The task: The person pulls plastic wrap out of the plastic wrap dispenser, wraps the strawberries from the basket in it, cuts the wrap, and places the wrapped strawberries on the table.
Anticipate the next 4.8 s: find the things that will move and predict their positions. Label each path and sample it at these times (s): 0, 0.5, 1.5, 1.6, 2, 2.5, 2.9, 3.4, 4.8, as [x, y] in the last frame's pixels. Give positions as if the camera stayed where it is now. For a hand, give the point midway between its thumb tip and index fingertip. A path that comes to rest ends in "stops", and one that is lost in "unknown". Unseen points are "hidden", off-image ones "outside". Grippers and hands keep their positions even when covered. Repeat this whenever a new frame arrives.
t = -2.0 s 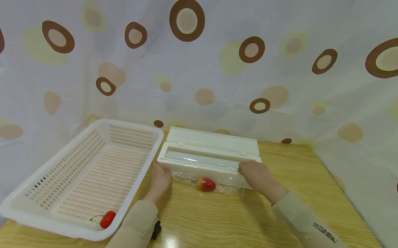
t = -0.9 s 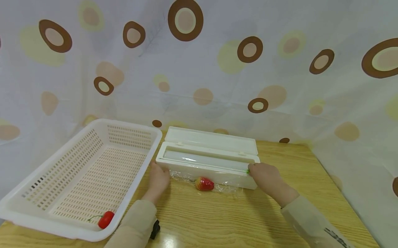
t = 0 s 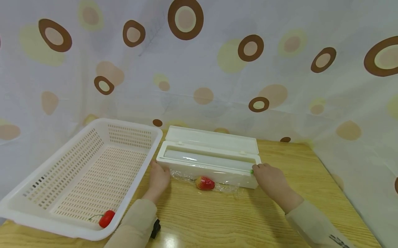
left hand: [167, 163] [166, 163] [166, 162] [165, 162] [165, 162] [167, 164] [177, 173] [183, 175] [206, 185]
right hand: [259, 173] [261, 175] [262, 175] [262, 175] [261, 171] [251, 174] [251, 185] [235, 186] [223, 191]

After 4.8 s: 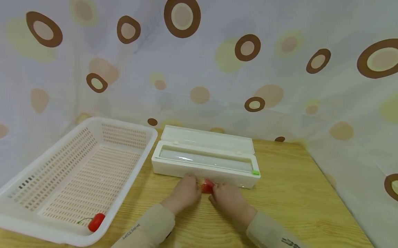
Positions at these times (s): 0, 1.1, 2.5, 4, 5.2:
red and yellow strawberry: [206, 187] [208, 180] [208, 189] [207, 181] [236, 171]
clear plastic wrap sheet: [206, 185] [206, 178] [210, 188] [208, 179] [236, 170]
left hand: [202, 185] [212, 176] [217, 178] [213, 169] [200, 160]
right hand: [219, 191] [213, 190] [212, 187] [213, 172] [243, 161]

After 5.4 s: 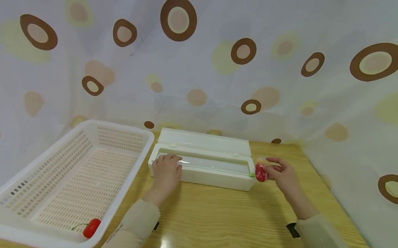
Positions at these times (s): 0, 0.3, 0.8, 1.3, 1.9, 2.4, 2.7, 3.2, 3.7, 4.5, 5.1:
red and yellow strawberry: [261, 172] [278, 176] [275, 180] [273, 180] [267, 178] stops
clear plastic wrap sheet: [261, 170] [278, 176] [275, 180] [273, 179] [269, 178] stops
clear plastic wrap sheet: [206, 165] [206, 165] [206, 165] [206, 165] [206, 165] [208, 163] [208, 162] [204, 159] [204, 158] [204, 154] [204, 152]
left hand: [188, 162] [186, 161] [187, 160] [187, 155] [186, 154] [186, 157] [182, 154] [175, 149] [174, 148] [173, 144] [172, 140]
right hand: [266, 161] [282, 167] [280, 172] [256, 162] [238, 168] [239, 166] [241, 164] [243, 161] [243, 158] [244, 151] [245, 148]

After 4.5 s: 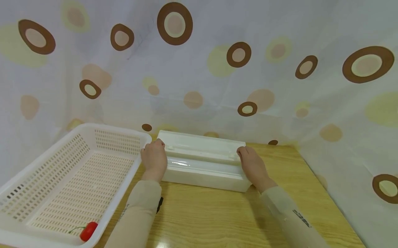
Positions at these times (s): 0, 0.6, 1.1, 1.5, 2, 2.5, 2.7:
clear plastic wrap sheet: [201, 156] [201, 154] [202, 152] [203, 150] [204, 148] [206, 145] hidden
left hand: [170, 146] [169, 142] [170, 139] [170, 135] [170, 128] [170, 123] unknown
right hand: [241, 153] [242, 150] [244, 148] [246, 144] [250, 139] [254, 134] unknown

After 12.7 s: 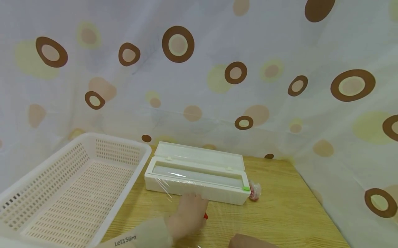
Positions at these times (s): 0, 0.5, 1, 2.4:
red fruit with green stem: [204, 216] [197, 221] [198, 222] [195, 220]
left hand: [205, 211] [204, 218] [202, 223] [198, 216]

